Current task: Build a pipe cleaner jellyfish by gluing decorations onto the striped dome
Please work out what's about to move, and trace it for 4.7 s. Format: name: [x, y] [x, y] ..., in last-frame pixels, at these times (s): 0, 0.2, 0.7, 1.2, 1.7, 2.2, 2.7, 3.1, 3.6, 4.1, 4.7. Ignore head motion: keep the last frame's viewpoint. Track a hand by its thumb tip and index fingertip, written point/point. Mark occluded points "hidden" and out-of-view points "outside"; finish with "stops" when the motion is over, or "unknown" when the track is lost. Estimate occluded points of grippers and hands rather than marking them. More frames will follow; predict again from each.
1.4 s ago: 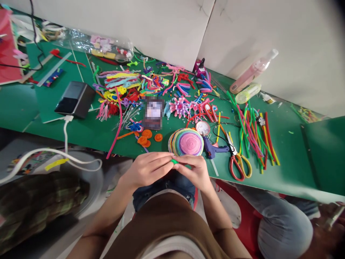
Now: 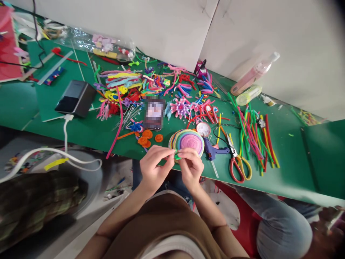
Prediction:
small twisted green pipe cleaner: [177, 156] [177, 157] [176, 161] [173, 166] [179, 165] [176, 168] [177, 164] [178, 161] [175, 161] [178, 174] [175, 165]
left hand: [172, 154]/[176, 153] [172, 155]/[176, 154] [171, 159]/[175, 163] [169, 162]/[173, 159] [170, 166]/[181, 166] [171, 166]/[176, 168] [172, 165]/[172, 164] [173, 157]/[175, 158] [170, 159]/[173, 161] [174, 172]/[175, 175] [178, 164]/[175, 167]
right hand: [180, 156]/[177, 156] [181, 157]/[177, 156] [180, 160]/[176, 158] [177, 168]/[170, 167] [181, 164]/[178, 154] [177, 163]/[181, 157] [182, 162]/[188, 164] [183, 159]/[177, 159] [177, 165]/[175, 162] [175, 167]/[177, 173] [179, 165]/[175, 166]

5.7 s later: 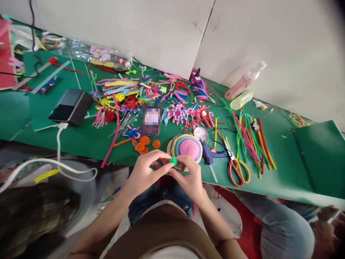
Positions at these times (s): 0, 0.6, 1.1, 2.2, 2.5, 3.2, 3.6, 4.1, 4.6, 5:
small twisted green pipe cleaner: [174, 161] [174, 167] [171, 158] [172, 153] [173, 152] [172, 151] [176, 155] [174, 161] [173, 161] [175, 155]
left hand: [171, 163]/[172, 161] [166, 167]/[170, 165] [170, 161]/[172, 159] [170, 157]/[171, 159] [173, 158]/[175, 162] [167, 151]/[175, 159] [173, 160]/[175, 169] [173, 164]/[172, 175] [173, 160]/[173, 160] [176, 158]/[175, 157]
right hand: [170, 167]/[171, 161] [171, 170]/[172, 166] [175, 161]/[171, 159] [176, 154]/[172, 154] [176, 155]/[174, 156] [179, 152]/[173, 147] [181, 157]/[176, 152] [179, 161]/[174, 161] [176, 160]/[169, 159] [178, 158]/[170, 155]

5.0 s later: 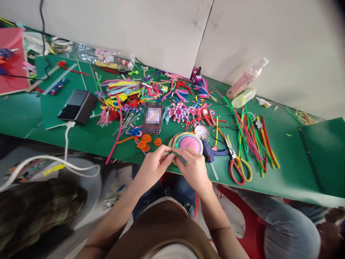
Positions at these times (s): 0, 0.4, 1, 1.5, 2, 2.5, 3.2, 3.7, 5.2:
small twisted green pipe cleaner: [175, 152] [175, 151] [175, 152] [177, 151] [172, 151] [171, 155] [170, 155] [170, 157] [171, 163]
left hand: [175, 155]/[175, 154] [173, 157]/[174, 153] [174, 157]/[173, 153] [170, 155]/[174, 154] [169, 153]/[170, 150] [167, 155]/[171, 155] [173, 160]/[173, 154] [173, 163]/[172, 159] [174, 159]/[173, 161]
right hand: [178, 155]/[170, 152] [179, 155]/[170, 151] [180, 157]/[169, 151] [177, 152]/[174, 153] [173, 153]/[169, 151] [176, 156]/[171, 158] [175, 152]/[172, 154] [170, 151]/[171, 153] [173, 165]/[175, 166]

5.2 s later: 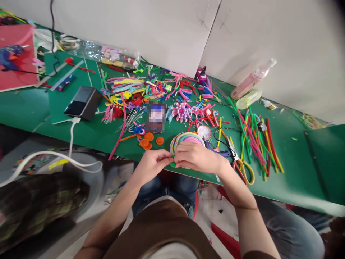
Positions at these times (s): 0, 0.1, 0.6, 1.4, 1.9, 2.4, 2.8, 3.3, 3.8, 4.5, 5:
small twisted green pipe cleaner: [173, 163] [173, 163] [172, 162] [173, 146] [175, 145] [173, 159] [175, 151] [173, 151] [177, 157] [175, 148] [174, 145]
left hand: [176, 159]/[175, 160] [175, 160]/[174, 162] [176, 165]/[172, 162] [174, 152]/[171, 149] [175, 147]/[173, 147] [175, 159]/[177, 155] [177, 154]/[181, 152] [177, 153]/[179, 151] [175, 157]/[182, 155] [170, 148]/[177, 147] [175, 145]/[172, 146]
right hand: [175, 165]/[177, 165] [176, 164]/[177, 164] [172, 165]/[179, 166] [176, 150]/[173, 152] [179, 146]/[177, 149] [178, 158]/[173, 157] [178, 158]/[174, 157] [180, 155]/[174, 155] [180, 152]/[178, 155] [184, 153]/[177, 151] [179, 150]/[175, 149]

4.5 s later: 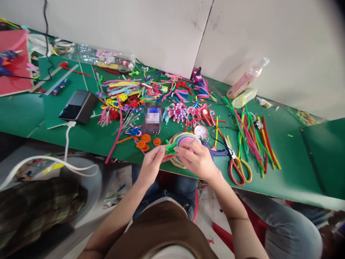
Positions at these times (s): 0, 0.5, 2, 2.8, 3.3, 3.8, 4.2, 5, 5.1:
small twisted green pipe cleaner: [171, 148] [169, 146] [163, 144] [159, 150] [157, 144] [156, 144] [157, 144] [136, 141] [136, 139]
left hand: [165, 148]/[173, 148] [171, 146]/[168, 146] [164, 144]/[160, 144] [163, 152]/[162, 151] [159, 143]/[160, 144] [160, 146]/[158, 150] [158, 146]/[158, 145] [138, 140]/[139, 139] [137, 140]/[137, 137]
right hand: [180, 153]/[173, 151] [175, 150]/[171, 150] [167, 148]/[166, 149] [166, 149]/[161, 145] [165, 148]/[166, 149] [160, 151]/[158, 155] [161, 152]/[161, 158] [160, 120]/[152, 116] [160, 118]/[152, 113]

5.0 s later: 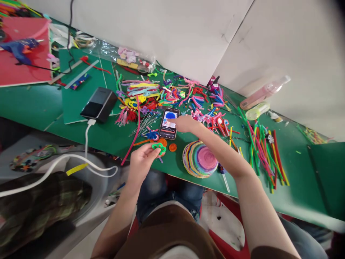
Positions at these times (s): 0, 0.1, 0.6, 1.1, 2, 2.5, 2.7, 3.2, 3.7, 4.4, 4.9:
small twisted green pipe cleaner: [159, 148] [159, 146] [164, 158] [184, 165] [187, 167] [177, 158] [170, 160] [174, 163] [183, 154] [195, 143] [194, 151]
scissors with red and yellow handles: [251, 174] [251, 174] [251, 174] [255, 173] [263, 184] [208, 185] [206, 184] [203, 185] [213, 175] [251, 185] [252, 178]
left hand: [163, 148]/[160, 145] [162, 147]/[159, 143] [166, 161]/[164, 158] [189, 167]/[183, 163] [193, 169]/[184, 164] [185, 147]/[182, 153] [175, 144]/[176, 152] [182, 152]/[179, 159] unknown
right hand: [177, 126]/[169, 120] [178, 124]/[169, 118] [224, 146]/[216, 142] [240, 172]/[233, 164] [255, 194]/[254, 182] [200, 208]/[210, 178] [199, 209]/[208, 179] [196, 211]/[202, 181] [208, 184]/[210, 176] [243, 187]/[247, 192] [247, 174]/[244, 175]

